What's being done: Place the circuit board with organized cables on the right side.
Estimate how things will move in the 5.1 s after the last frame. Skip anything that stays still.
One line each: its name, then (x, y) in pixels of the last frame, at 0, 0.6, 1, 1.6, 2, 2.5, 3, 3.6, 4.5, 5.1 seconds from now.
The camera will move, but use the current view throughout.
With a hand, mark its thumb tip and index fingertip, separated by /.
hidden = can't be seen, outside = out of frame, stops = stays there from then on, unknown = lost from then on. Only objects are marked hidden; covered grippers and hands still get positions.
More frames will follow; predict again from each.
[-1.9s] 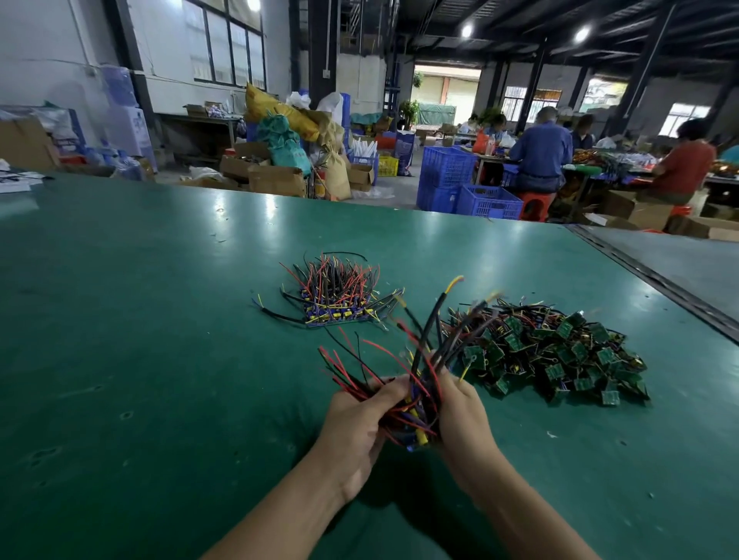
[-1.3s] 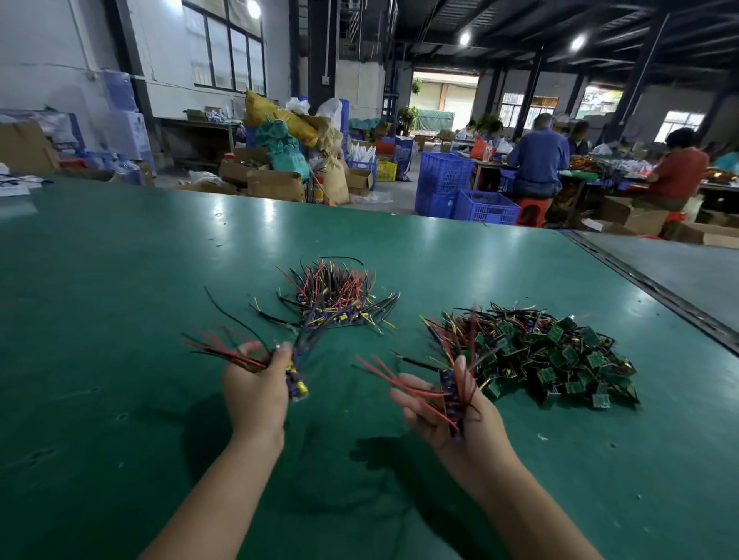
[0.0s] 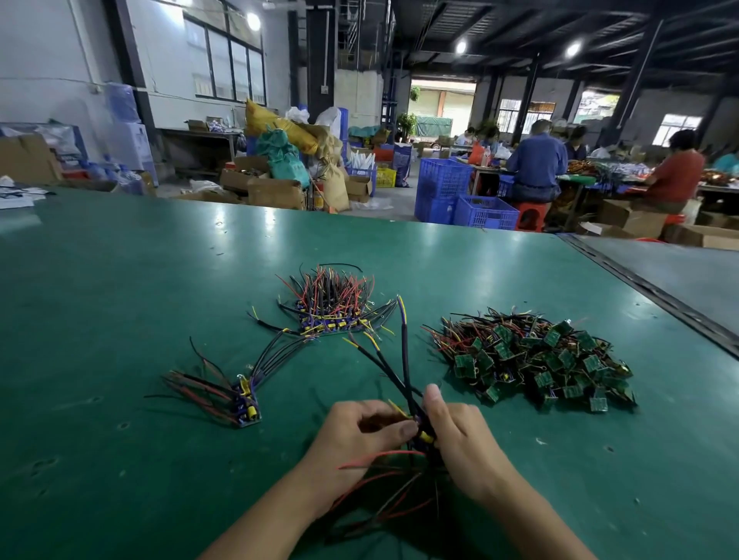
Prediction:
bundle of wired circuit boards: (421, 434) (408, 411) (407, 411) (399, 417) (396, 416) (439, 386) (446, 385) (399, 407) (407, 420) (443, 394)
single wired circuit board: hidden hidden hidden hidden hidden (363, 404) (321, 400) hidden hidden hidden
left hand: (418, 426)/(414, 432) (393, 403)/(396, 408) (401, 418)/(396, 410) (392, 424)/(392, 419) (386, 418)/(391, 412) (371, 393)/(371, 389) (346, 389)/(329, 390) (401, 410)/(406, 408) (393, 421)/(395, 413) (378, 411)/(357, 410)
right hand: (427, 383)/(445, 434) (399, 409)/(395, 405) (401, 416)/(396, 411) (397, 418)/(387, 416) (399, 419)/(384, 419) (440, 380)/(428, 382) (453, 372)/(439, 382) (403, 412)/(394, 402) (402, 412)/(392, 418) (441, 378)/(428, 380)

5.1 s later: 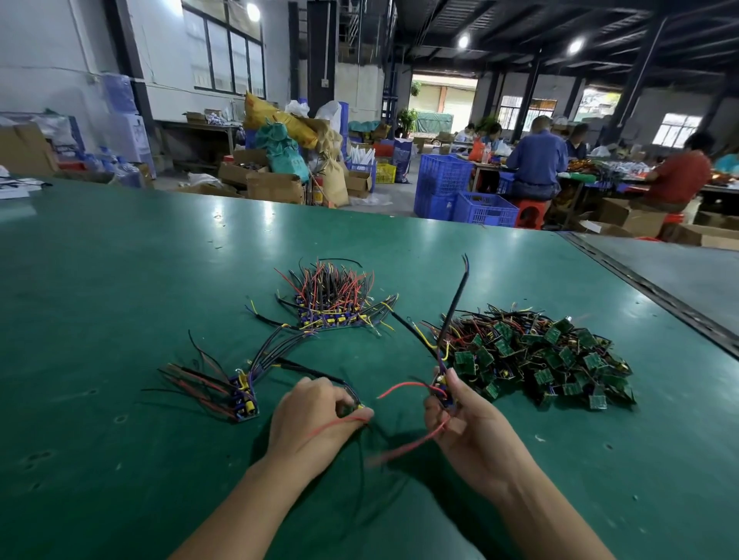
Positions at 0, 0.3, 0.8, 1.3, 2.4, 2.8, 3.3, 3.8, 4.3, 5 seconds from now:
bundle of wired circuit boards: (443, 390) (434, 388) (399, 409) (410, 413) (447, 416) (459, 401) (441, 389) (417, 399) (418, 397) (460, 393)
single wired circuit board: (356, 409) (377, 422) stops
left hand: (378, 407)/(356, 405) (378, 379)/(364, 377) (410, 416)/(406, 406) (405, 420)/(405, 407) (339, 382)/(323, 403) (319, 367)/(332, 376) (341, 354)/(352, 350) (380, 364)/(392, 362) (387, 383)/(406, 360) (318, 380)/(319, 371)
right hand: (442, 374)/(428, 376) (434, 381)/(416, 372) (408, 411)/(403, 408) (413, 402)/(401, 405) (444, 433)/(445, 415) (460, 418)/(457, 408) (422, 381)/(413, 400) (386, 398)/(387, 362) (391, 392)/(391, 367) (442, 387)/(456, 370)

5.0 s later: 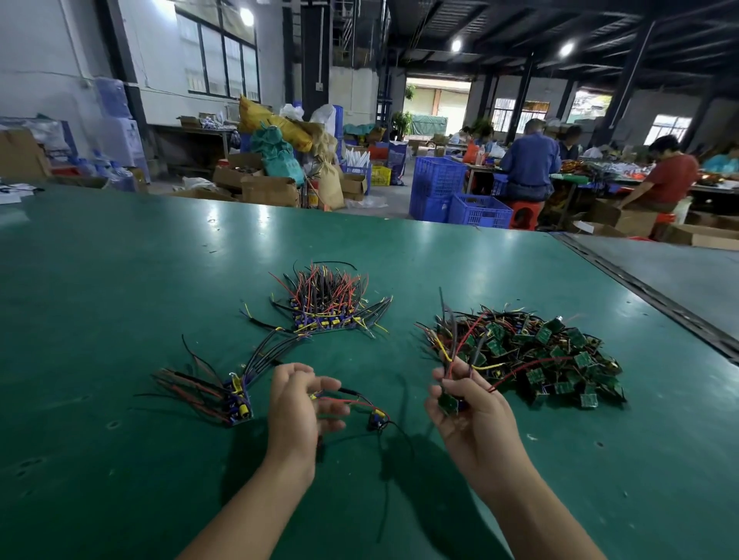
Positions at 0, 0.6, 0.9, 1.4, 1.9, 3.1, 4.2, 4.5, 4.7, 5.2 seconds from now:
bundle of wired circuit boards: (451, 393) (428, 418) (422, 421) (419, 425) (434, 409) (408, 411) (426, 416) (425, 417) (421, 419) (410, 426)
single wired circuit board: (302, 396) (302, 396) (302, 396) (302, 396) (302, 396) (302, 396) (309, 398) (342, 377) (363, 399) hidden
single wired circuit board: (378, 420) (387, 413) (382, 402) (378, 403) (397, 407) hidden hidden hidden hidden hidden
left hand: (311, 382)/(312, 374) (396, 438)/(389, 390) (402, 422)/(366, 378) (392, 411)/(382, 387) (391, 403)/(403, 396) (386, 402)/(386, 387) (335, 411)/(326, 404) (351, 406)/(345, 386) (373, 424)/(358, 409) (410, 434)/(379, 427)
right hand: (434, 387)/(448, 370) (394, 421)/(406, 424) (392, 414)/(400, 409) (378, 432)/(386, 419) (413, 395)/(420, 390) (383, 428)/(384, 390) (407, 398)/(401, 400) (405, 401)/(400, 400) (401, 403)/(398, 405) (390, 404)/(383, 418)

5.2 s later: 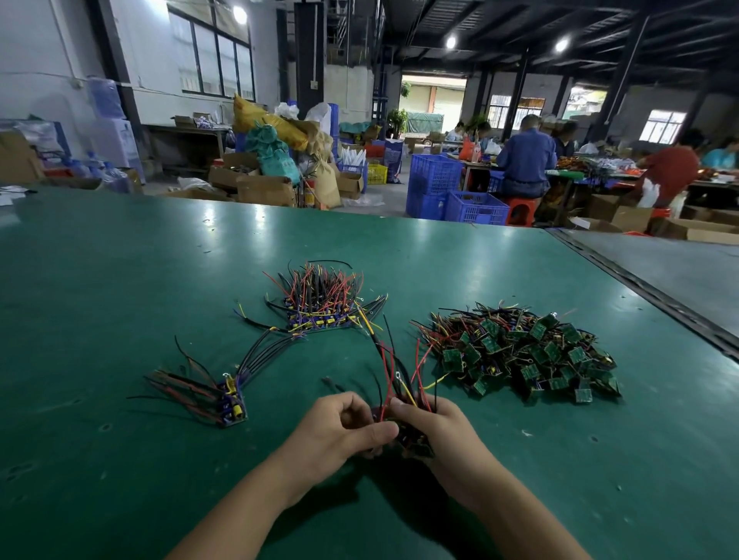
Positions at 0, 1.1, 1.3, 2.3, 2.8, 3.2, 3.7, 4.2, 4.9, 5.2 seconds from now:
bundle of wired circuit boards: (404, 425) (395, 419) (398, 417) (362, 427) (375, 418) (381, 414) (384, 409) (384, 409) (385, 407) (421, 359)
left hand: (403, 433)/(373, 426) (384, 418)/(398, 421) (418, 438)/(416, 409) (331, 352)/(350, 392) (378, 379)/(366, 390) (384, 387)/(385, 386) (380, 394)/(378, 387) (381, 393)/(376, 387) (377, 386)/(379, 383) (356, 359)/(368, 365)
right hand: (384, 403)/(377, 417) (375, 430)/(372, 410) (381, 429)/(373, 403) (372, 388)/(338, 408) (385, 384)/(373, 404) (381, 400)/(404, 371) (393, 375)/(371, 391) (384, 386)/(367, 379) (388, 391)/(376, 386) (425, 348)/(420, 341)

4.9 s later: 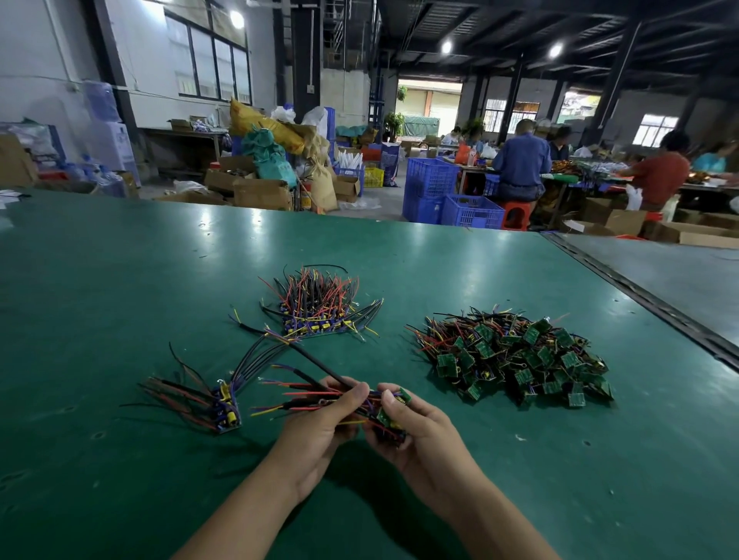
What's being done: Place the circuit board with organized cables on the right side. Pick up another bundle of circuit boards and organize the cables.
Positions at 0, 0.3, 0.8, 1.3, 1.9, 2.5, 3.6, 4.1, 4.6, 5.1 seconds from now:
bundle of wired circuit boards: (379, 413) (414, 365) (445, 333) hidden hidden hidden hidden hidden hidden hidden
strip of wired circuit boards: (225, 408) (225, 408) (225, 408) (225, 408) (205, 396) (280, 371) (345, 385) (361, 380) (359, 385) (356, 392)
left hand: (370, 392)/(372, 389) (349, 366)/(362, 371) (366, 384)/(376, 389) (369, 386)/(374, 390) (261, 390)/(226, 370) (293, 371)/(287, 354) (328, 398)/(328, 392) (349, 391)/(330, 380) (353, 401)/(354, 392) (352, 408)/(338, 381)
right hand: (381, 397)/(370, 392) (419, 354)/(414, 347) (447, 336)/(448, 328) (415, 330)/(433, 331) (387, 434)/(373, 440) (345, 427)/(327, 416) (347, 394)/(356, 362) (363, 389)/(377, 363) (358, 390)/(371, 368) (355, 393)/(357, 385)

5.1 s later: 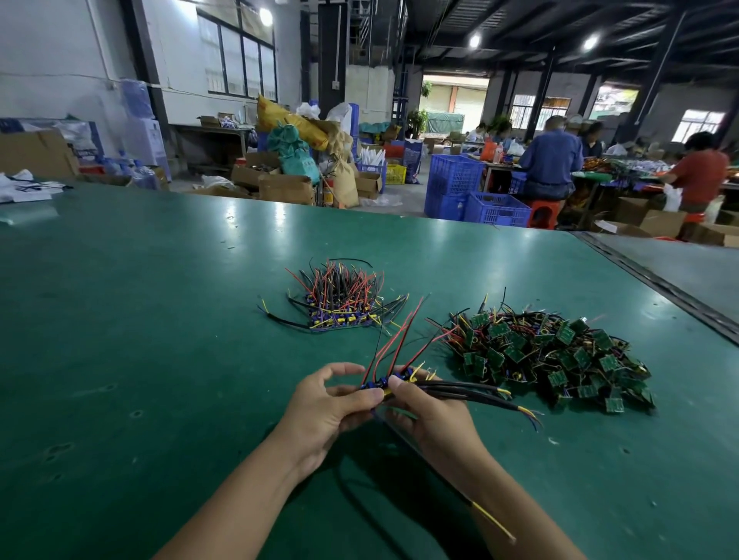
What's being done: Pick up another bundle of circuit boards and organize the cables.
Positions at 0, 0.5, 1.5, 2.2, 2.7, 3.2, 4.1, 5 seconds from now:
strip of wired circuit boards: (387, 383) (385, 390) (396, 382) (368, 366) (361, 367) (378, 375) (387, 396) (380, 404)
left hand: (382, 400)/(367, 373) (378, 406)/(377, 391) (386, 385)/(371, 371) (359, 369)/(354, 364) (366, 376)/(355, 363) (371, 380)/(364, 366) (385, 387)/(381, 384) (381, 404)/(381, 403)
right hand: (385, 385)/(386, 377) (389, 387)/(390, 382) (378, 398)/(391, 352) (367, 409)/(399, 351) (395, 374)/(370, 375) (409, 403)/(388, 381) (386, 403)/(388, 403) (384, 406)/(380, 410)

